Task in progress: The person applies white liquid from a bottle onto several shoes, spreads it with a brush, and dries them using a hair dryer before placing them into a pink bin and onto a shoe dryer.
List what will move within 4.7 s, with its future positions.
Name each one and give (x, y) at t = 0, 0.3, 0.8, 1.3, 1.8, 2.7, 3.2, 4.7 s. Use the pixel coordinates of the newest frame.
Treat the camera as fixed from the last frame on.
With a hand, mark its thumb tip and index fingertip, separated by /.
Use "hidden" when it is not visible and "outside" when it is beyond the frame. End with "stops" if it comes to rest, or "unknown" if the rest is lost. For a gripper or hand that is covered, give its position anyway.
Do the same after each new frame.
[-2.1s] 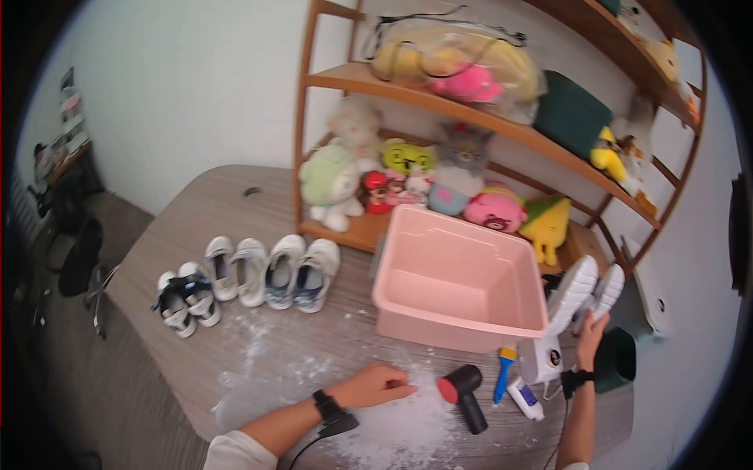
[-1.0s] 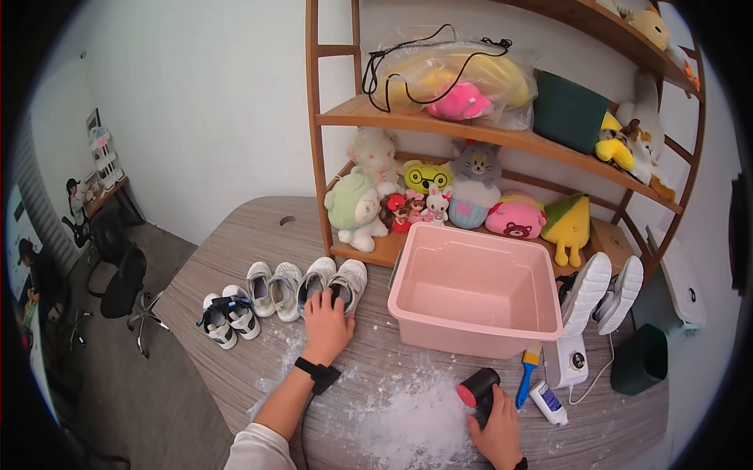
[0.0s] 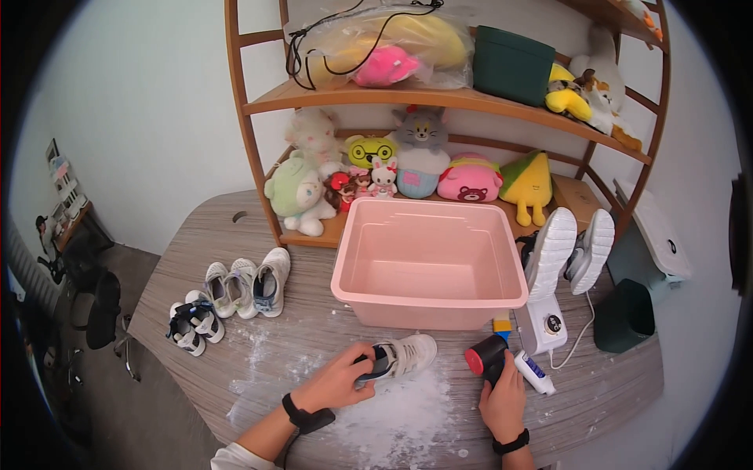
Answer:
left hand: (373, 384)/(367, 373) (381, 372)/(377, 359) (382, 374)/(383, 345) (383, 376)/(384, 346) (381, 378)/(381, 357) (382, 384)/(389, 357) (383, 381)/(382, 364) (379, 369)/(378, 355)
right hand: (488, 386)/(509, 353) (468, 379)/(491, 349) (390, 372)/(398, 331) (397, 362)/(404, 330) (418, 345)/(416, 332) (395, 374)/(393, 357) (411, 359)/(418, 351) (524, 370)/(527, 358)

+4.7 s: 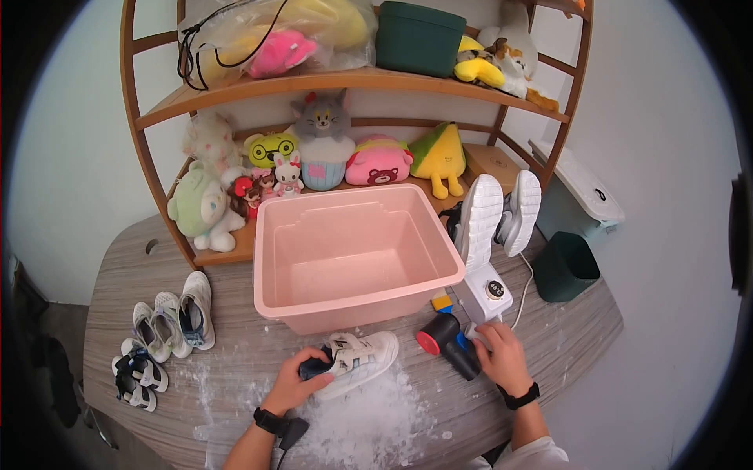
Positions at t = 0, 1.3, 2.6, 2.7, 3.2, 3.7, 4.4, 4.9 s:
blue-handled brush: (445, 308) (470, 316) (417, 347) (426, 342) (426, 347) (419, 359) (395, 388) (432, 358)
right hand: (479, 342)/(480, 329) (471, 331)/(474, 317) (422, 345)/(414, 349) (431, 341)/(421, 346) (430, 343)/(423, 352) (422, 355)/(416, 364) (398, 392)/(393, 394) (436, 353)/(432, 361)

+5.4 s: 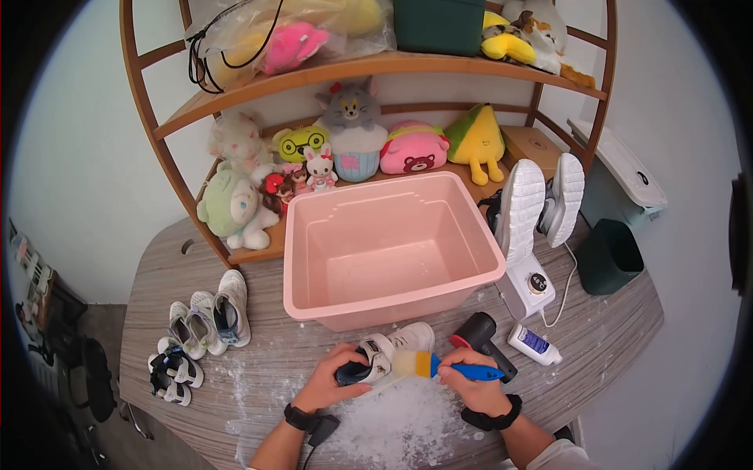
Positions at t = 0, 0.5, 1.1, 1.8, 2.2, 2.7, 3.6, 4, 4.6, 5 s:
blue-handled brush: (445, 367) (469, 350) (448, 367) (424, 385) (401, 401) (416, 406) (471, 352) (472, 348) (477, 353) (468, 358)
left hand: (371, 390)/(366, 363) (369, 396)/(366, 352) (369, 395)/(363, 349) (373, 402)/(364, 347) (373, 404)/(366, 347) (372, 402)/(367, 347) (375, 395)/(366, 347) (370, 387)/(364, 346) (355, 382)/(368, 351) (354, 385)/(372, 362)
right hand: (438, 374)/(441, 368) (464, 355)/(466, 352) (441, 373)/(445, 371) (429, 396)/(425, 385) (410, 415)/(402, 405) (423, 416)/(416, 410) (470, 362)/(469, 358) (474, 357)/(473, 352) (483, 348)/(479, 353) (481, 349)/(469, 357)

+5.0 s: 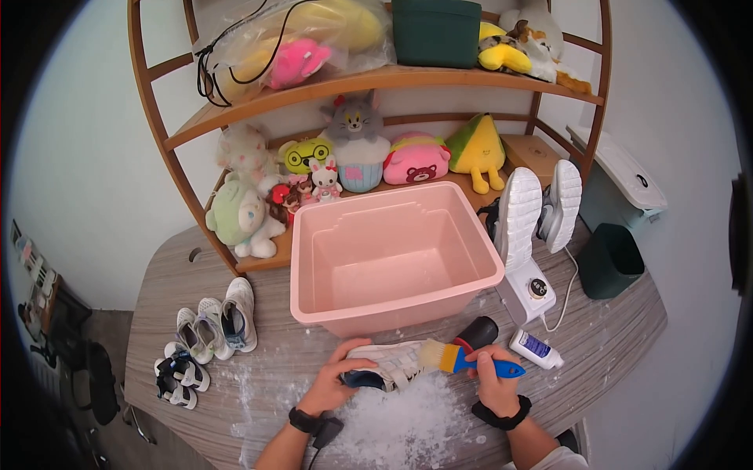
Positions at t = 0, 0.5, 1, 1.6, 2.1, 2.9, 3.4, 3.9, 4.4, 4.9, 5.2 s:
white sneaker with navy lining: (389, 364) (390, 366) (389, 369) (385, 370) (388, 370) (376, 370) (370, 375) (373, 375) (382, 372) stops
blue-handled brush: (468, 361) (488, 360) (456, 371) (448, 374) (460, 373) (416, 367) (376, 368) (378, 368) (427, 356) (428, 356) (419, 355)
left hand: (358, 389)/(376, 366) (362, 387)/(375, 371) (365, 389)/(375, 372) (371, 385)/(370, 348) (373, 386)/(364, 339) (371, 385)/(362, 337) (372, 387)/(361, 337) (373, 388)/(363, 339) (372, 386)/(372, 353) (375, 390)/(373, 359) (366, 379)/(368, 358)
right hand: (481, 352)/(469, 360) (509, 345)/(491, 355) (460, 364)/(456, 370) (458, 377)/(454, 372) (462, 368)/(463, 373) (410, 355)/(422, 368) (371, 361)/(380, 367) (372, 364)/(384, 370) (417, 334)/(431, 346) (418, 334)/(430, 346) (413, 341)/(419, 353)

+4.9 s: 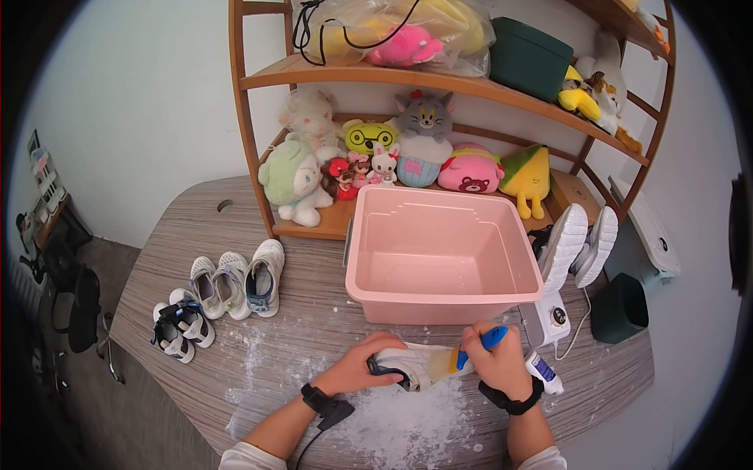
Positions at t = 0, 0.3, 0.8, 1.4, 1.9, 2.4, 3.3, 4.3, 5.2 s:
white sneaker with navy lining: (411, 365) (408, 369) (415, 355) (413, 355) (416, 355) (416, 355) (413, 350) (416, 359) (416, 358)
blue-handled brush: (466, 355) (464, 351) (458, 350) (462, 354) (508, 364) (537, 341) (520, 353) stops
white bottle with blue label: (545, 372) (545, 372) (545, 372) (545, 372) (545, 372) (545, 372) (532, 371) (542, 355) (504, 348)
left hand: (399, 381)/(405, 349) (395, 368)/(400, 348) (397, 374)/(397, 336) (401, 378)/(398, 336) (402, 376)/(397, 336) (400, 376)/(398, 336) (398, 369)/(388, 321) (397, 375)/(390, 365) (398, 374)/(390, 367)
right hand: (465, 332)/(470, 346) (464, 336)/(465, 350) (454, 336)/(467, 347) (455, 338)/(466, 349) (510, 353)/(511, 358) (536, 348)/(541, 341) (530, 378)/(531, 349) (540, 344)/(549, 334) (493, 353)/(503, 341)

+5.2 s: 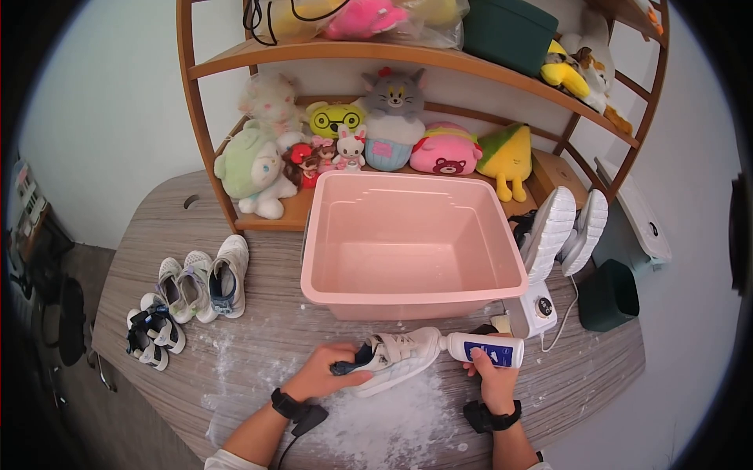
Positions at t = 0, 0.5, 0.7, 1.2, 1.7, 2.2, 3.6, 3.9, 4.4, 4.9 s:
white bottle with blue label: (484, 349) (478, 358) (462, 374) (455, 391) (426, 408) (409, 419) (382, 426) (374, 431) (364, 436) (380, 434)
right hand: (473, 352)/(484, 337) (461, 367)/(474, 351) (452, 376)/(467, 354) (443, 385)/(458, 366) (426, 397)/(441, 379) (402, 415)/(414, 392) (395, 419)/(404, 396) (383, 433)/(382, 410) (391, 432)/(367, 414) (397, 427)/(382, 406)

